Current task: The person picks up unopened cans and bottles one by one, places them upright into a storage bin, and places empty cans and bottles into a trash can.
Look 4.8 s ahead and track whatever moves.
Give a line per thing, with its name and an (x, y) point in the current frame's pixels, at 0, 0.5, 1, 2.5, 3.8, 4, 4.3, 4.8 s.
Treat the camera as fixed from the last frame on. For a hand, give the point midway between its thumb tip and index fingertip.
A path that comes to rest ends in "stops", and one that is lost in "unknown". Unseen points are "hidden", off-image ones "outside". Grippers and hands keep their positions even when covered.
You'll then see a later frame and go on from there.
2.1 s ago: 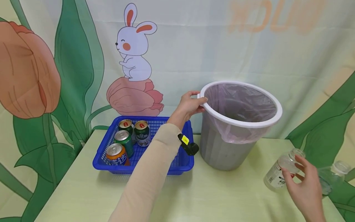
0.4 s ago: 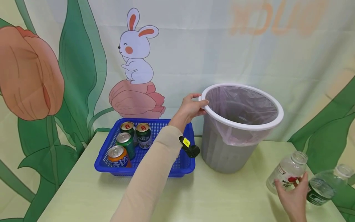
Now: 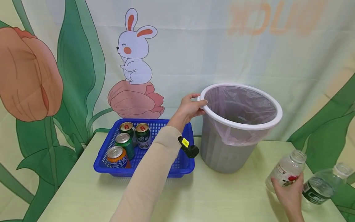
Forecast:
clear bottle with white and red label: (285, 173) (285, 172) (285, 171) (280, 161) (290, 146) (290, 143) (293, 138) (296, 131)
right hand: (270, 165) (269, 165) (269, 166) (262, 159) (268, 146) (267, 144) (271, 140) (274, 135)

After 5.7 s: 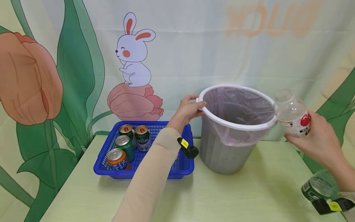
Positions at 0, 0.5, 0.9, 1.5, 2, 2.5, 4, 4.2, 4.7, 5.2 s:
clear bottle with white and red label: (293, 117) (288, 108) (282, 99) (275, 90) (267, 85) (251, 85) (232, 91) (232, 92) (230, 93) (234, 119)
right hand: (273, 126) (272, 118) (269, 111) (264, 102) (259, 95) (247, 94) (231, 99) (230, 100) (228, 101) (228, 101)

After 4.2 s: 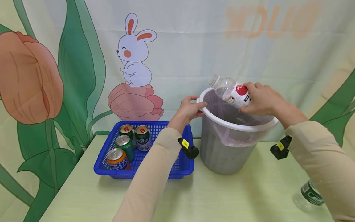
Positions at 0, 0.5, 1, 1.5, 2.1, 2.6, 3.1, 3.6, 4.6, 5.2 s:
clear bottle with white and red label: (232, 93) (231, 93) (234, 119) stops
right hand: (231, 101) (228, 101) (228, 101) (231, 102) (240, 109) (248, 112) (257, 122) (262, 133) (285, 158) (300, 172)

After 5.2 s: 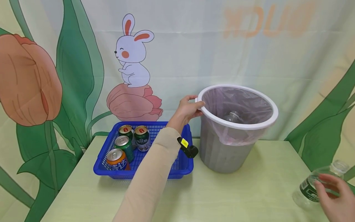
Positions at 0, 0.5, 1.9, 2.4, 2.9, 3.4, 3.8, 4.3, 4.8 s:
right hand: (298, 170) (309, 179) (308, 180) (308, 177) (305, 175) (303, 176) (301, 176) (300, 175) (298, 173)

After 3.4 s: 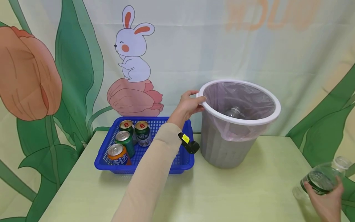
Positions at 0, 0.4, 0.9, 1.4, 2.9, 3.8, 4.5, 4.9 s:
clear water bottle with green label: (319, 181) (320, 181) (319, 179) (318, 177) (311, 163) (306, 146) (303, 128) (299, 122)
right hand: (303, 172) (301, 172) (300, 171) (299, 169) (291, 156) (286, 140) (283, 127) (279, 123)

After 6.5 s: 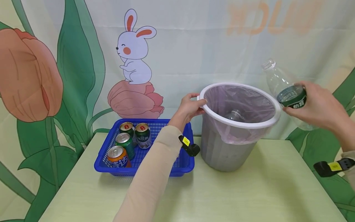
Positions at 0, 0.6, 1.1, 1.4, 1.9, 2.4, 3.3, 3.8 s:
clear water bottle with green label: (291, 95) (280, 86) (264, 81) (255, 79) (245, 82) (240, 87) (226, 114) (226, 114)
right hand: (271, 99) (263, 91) (250, 88) (243, 85) (234, 87) (229, 92) stops

